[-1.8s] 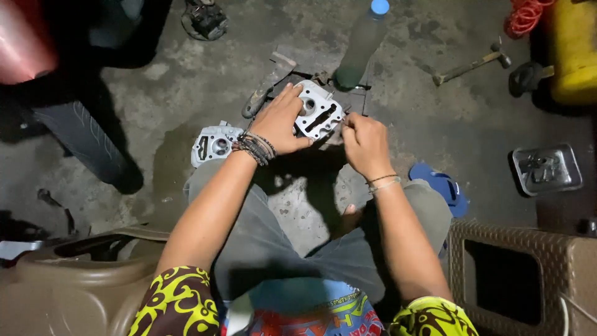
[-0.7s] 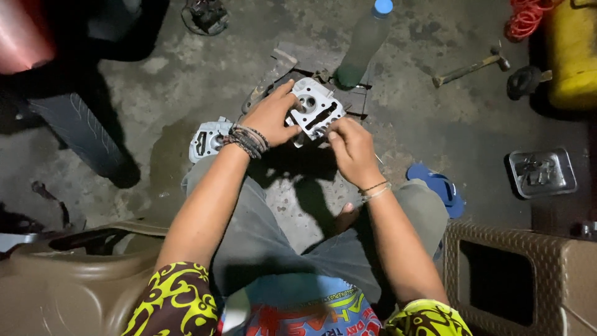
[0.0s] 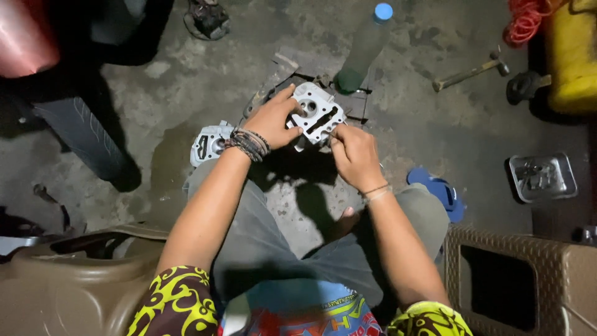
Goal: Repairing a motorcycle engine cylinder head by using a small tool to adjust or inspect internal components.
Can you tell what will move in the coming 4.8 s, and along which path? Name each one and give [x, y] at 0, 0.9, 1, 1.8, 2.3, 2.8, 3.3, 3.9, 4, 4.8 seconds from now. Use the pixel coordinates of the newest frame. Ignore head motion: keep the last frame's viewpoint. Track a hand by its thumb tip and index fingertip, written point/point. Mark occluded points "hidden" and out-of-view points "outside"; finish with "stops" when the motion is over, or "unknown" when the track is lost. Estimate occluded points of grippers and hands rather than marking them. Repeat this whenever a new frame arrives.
thin metal tool: [331, 135] [331, 136] [345, 127] [337, 133] [347, 125] [349, 128] [345, 127] [335, 135] stops
right hand: [335, 141]/[335, 145] [337, 139]/[333, 145] [332, 142]/[331, 145] [340, 137]/[336, 143] [356, 128]/[357, 137] [364, 120]/[358, 124] [358, 128]/[353, 135] [340, 143]/[339, 148] stops

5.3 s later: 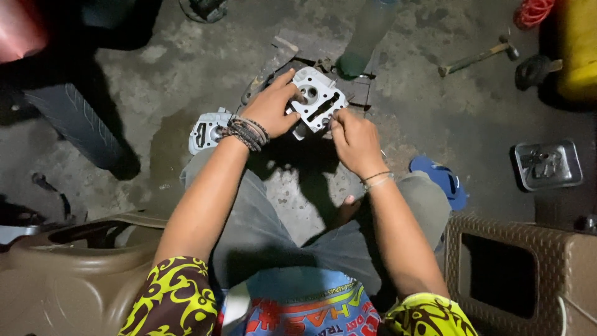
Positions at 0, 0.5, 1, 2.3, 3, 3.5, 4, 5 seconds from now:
thin metal tool: [332, 120] [342, 116] [349, 111] [338, 120] [348, 112] [336, 119] [345, 113] [345, 112]
right hand: [337, 125]/[336, 126] [348, 123]/[345, 125] [334, 125]/[337, 127] [342, 127]/[340, 130] [335, 129]/[336, 132] [342, 120]/[335, 124] [344, 128]/[344, 137] [334, 126]/[335, 128]

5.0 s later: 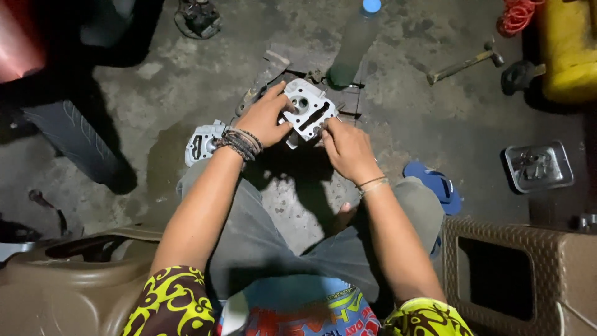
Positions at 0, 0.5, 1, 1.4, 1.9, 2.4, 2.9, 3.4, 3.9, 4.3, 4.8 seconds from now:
right hand: [326, 133]/[328, 135] [333, 144]/[336, 144] [324, 146]/[325, 143] [326, 146]/[329, 147] [333, 139]/[330, 145] [330, 136]/[325, 139] [332, 142]/[333, 143] [331, 141]/[334, 142] [323, 138]/[321, 141] [328, 140]/[327, 145] [331, 144]/[332, 146]

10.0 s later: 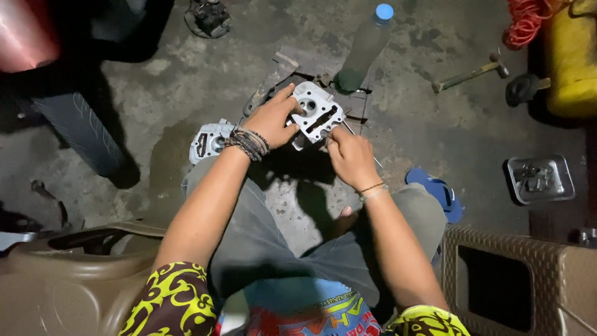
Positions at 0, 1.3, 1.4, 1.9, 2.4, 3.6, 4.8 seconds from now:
thin metal tool: [348, 128] [339, 133] [332, 135] [342, 125] hidden [350, 129] [347, 127]
right hand: [333, 143]/[334, 147] [342, 138]/[339, 143] [335, 138]/[332, 141] [338, 137]/[331, 144] [346, 133]/[341, 138] [330, 144]/[330, 145] [332, 153]/[336, 149]

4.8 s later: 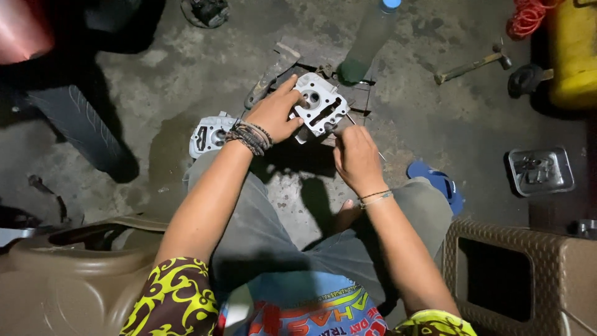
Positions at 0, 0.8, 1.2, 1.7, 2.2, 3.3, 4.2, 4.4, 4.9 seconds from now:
left hand: [302, 120]/[301, 106] [304, 120]/[303, 105] [306, 124]/[305, 104] [308, 125]/[307, 106] [308, 126]/[305, 104] [306, 126]/[304, 108] [306, 125]/[307, 107] [305, 124]/[306, 108] [299, 115]/[295, 88]
right hand: [335, 146]/[340, 141] [339, 137]/[345, 139] [348, 124]/[348, 127] [345, 130]/[346, 134] [344, 138]/[350, 141] [355, 120]/[354, 123] [350, 123]/[349, 124] [357, 119]/[355, 123] [354, 130]/[349, 127]

